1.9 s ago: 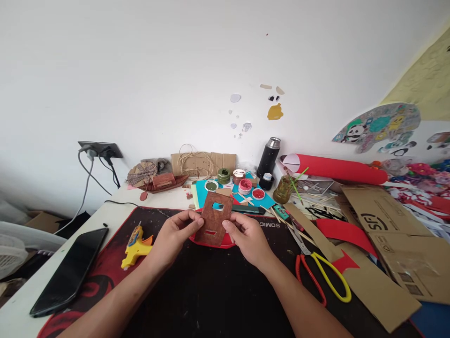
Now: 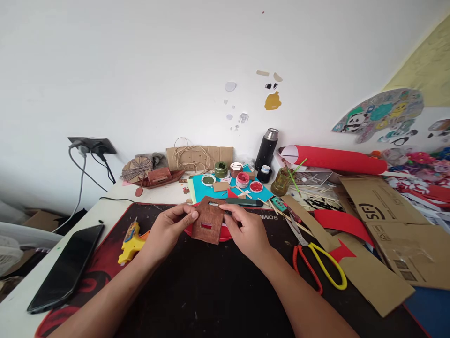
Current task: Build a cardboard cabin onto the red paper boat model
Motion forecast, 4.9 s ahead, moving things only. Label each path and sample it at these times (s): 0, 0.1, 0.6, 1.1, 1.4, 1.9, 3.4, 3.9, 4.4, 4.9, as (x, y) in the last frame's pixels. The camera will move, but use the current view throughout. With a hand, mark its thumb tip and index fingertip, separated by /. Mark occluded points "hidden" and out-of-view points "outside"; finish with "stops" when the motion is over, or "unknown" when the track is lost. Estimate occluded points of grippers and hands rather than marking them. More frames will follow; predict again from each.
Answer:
brown cardboard cabin piece with two windows: (209, 219) (209, 218) (209, 220) (207, 224) (219, 201) (212, 212) (194, 196) (193, 198) (203, 208) (219, 200)
left hand: (199, 211)/(195, 221) (199, 211)/(195, 221) (200, 211)/(196, 221) (197, 209)/(198, 217) (191, 203)/(195, 209) (199, 211)/(200, 221) (191, 204)/(191, 215) (189, 203)/(187, 216) (194, 210)/(191, 222) (204, 219)/(203, 227)
right hand: (226, 214)/(218, 207) (227, 215)/(219, 206) (226, 215)/(217, 206) (227, 213)/(219, 209) (228, 205)/(228, 213) (220, 212)/(225, 222) (230, 202)/(225, 208) (229, 202)/(225, 208) (221, 210)/(219, 217) (226, 206)/(227, 217)

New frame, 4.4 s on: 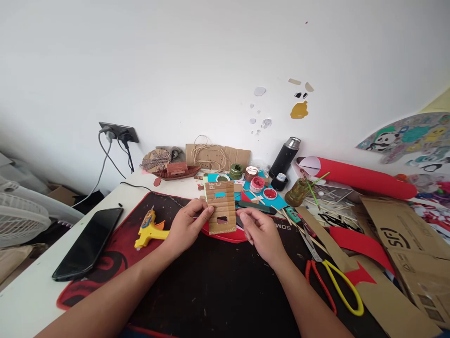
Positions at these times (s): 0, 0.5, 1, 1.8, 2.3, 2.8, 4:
brown cardboard cabin piece with two windows: (221, 207) (237, 201) (238, 200) (244, 196) (245, 196) (244, 197) (240, 198)
left hand: (213, 207)/(207, 218) (222, 218)/(218, 225) (223, 220)/(217, 229) (214, 207)/(214, 204) (201, 193)/(199, 197) (207, 198)/(201, 202) (197, 193)/(188, 211)
right hand: (240, 211)/(235, 217) (245, 208)/(243, 219) (246, 208)/(244, 218) (250, 205)/(248, 217) (251, 204)/(249, 215) (251, 205)/(249, 216) (248, 206)/(245, 216)

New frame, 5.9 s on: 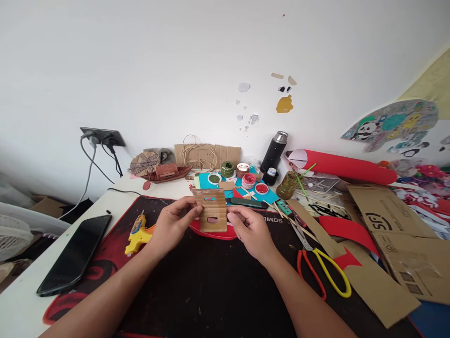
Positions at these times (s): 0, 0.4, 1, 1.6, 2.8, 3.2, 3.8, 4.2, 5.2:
brown cardboard cabin piece with two windows: (212, 210) (203, 208) (215, 219) (212, 218) (218, 213) (217, 213) (215, 210) (216, 212) (206, 209)
left hand: (201, 208)/(202, 208) (193, 204)/(198, 202) (198, 215)/(211, 214) (195, 213)/(208, 212) (211, 215)/(210, 200) (210, 214)/(210, 200) (209, 210)/(208, 199) (207, 210)/(209, 201) (201, 202)/(202, 192)
right hand: (228, 213)/(223, 214) (233, 207)/(226, 207) (230, 209)/(224, 205) (234, 205)/(226, 206) (227, 211)/(231, 218) (227, 211)/(230, 219) (232, 207)/(231, 216) (228, 210)/(228, 218) (236, 207)/(232, 207)

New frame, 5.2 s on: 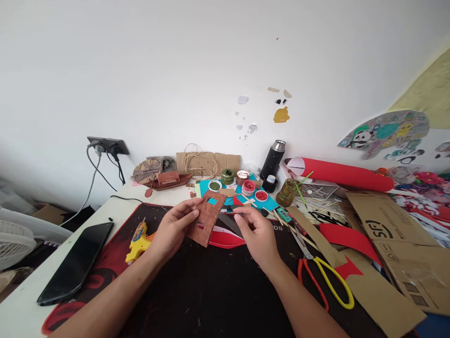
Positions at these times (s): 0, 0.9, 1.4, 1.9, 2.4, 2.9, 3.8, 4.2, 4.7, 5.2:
brown cardboard cabin piece with two windows: (207, 216) (215, 229) (217, 228) (216, 226) (213, 218) (216, 228) (220, 227) (217, 222) stops
left hand: (202, 210)/(202, 200) (214, 226)/(217, 210) (214, 228)/(215, 212) (213, 224)/(214, 212) (209, 217)/(211, 211) (214, 227)/(216, 214) (218, 227)/(218, 216) (213, 221)/(213, 211) (210, 220)/(212, 213) (212, 222)/(215, 218)
right hand: (235, 214)/(232, 214) (231, 220)/(224, 219) (229, 221)/(223, 222) (229, 220)/(224, 215) (235, 216)/(229, 209) (235, 219)/(230, 220) (233, 219)/(230, 224) (234, 215)/(226, 217) (237, 211)/(227, 219) (237, 213)/(227, 222)

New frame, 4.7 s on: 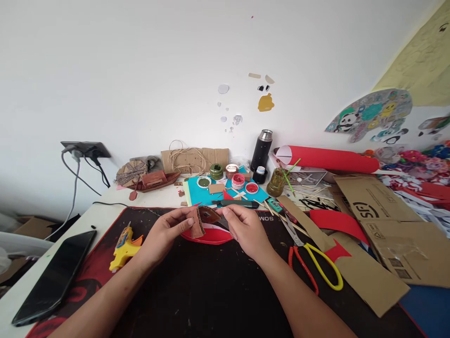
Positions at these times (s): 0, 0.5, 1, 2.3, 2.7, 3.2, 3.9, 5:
left hand: (195, 218)/(199, 211) (197, 220)/(201, 216) (196, 221)/(202, 213) (195, 221)/(201, 209) (194, 219)/(199, 206) (193, 218)/(190, 204) (193, 221)/(192, 205) (196, 221)/(195, 204)
right hand: (222, 206)/(214, 215) (221, 209)/(213, 218) (221, 209)/(213, 217) (219, 210)/(213, 219) (221, 208)/(211, 214) (209, 227)/(213, 198) (210, 229)/(210, 201) (215, 218)/(215, 199)

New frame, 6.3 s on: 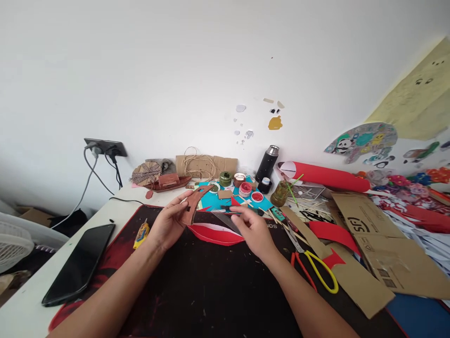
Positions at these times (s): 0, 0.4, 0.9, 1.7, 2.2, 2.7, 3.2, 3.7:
brown cardboard cabin piece with two windows: (194, 203) (186, 200) (195, 203) (203, 215) (210, 205) (213, 202) (214, 211) (210, 210)
red paper boat: (216, 235) (209, 233) (210, 202) (207, 197) stops
left hand: (190, 203)/(192, 191) (182, 199)/(183, 186) (189, 202)/(193, 192) (198, 212)/(204, 203) (191, 198)/(211, 206) (210, 212)/(211, 215) (214, 224)/(214, 223) (206, 216)/(211, 213)
right hand: (232, 217)/(229, 211) (226, 241)/(225, 238) (218, 206)/(217, 208) (220, 207)/(219, 195) (226, 208)/(232, 217) (226, 207)/(231, 217) (224, 208)/(225, 214) (222, 210)/(227, 218)

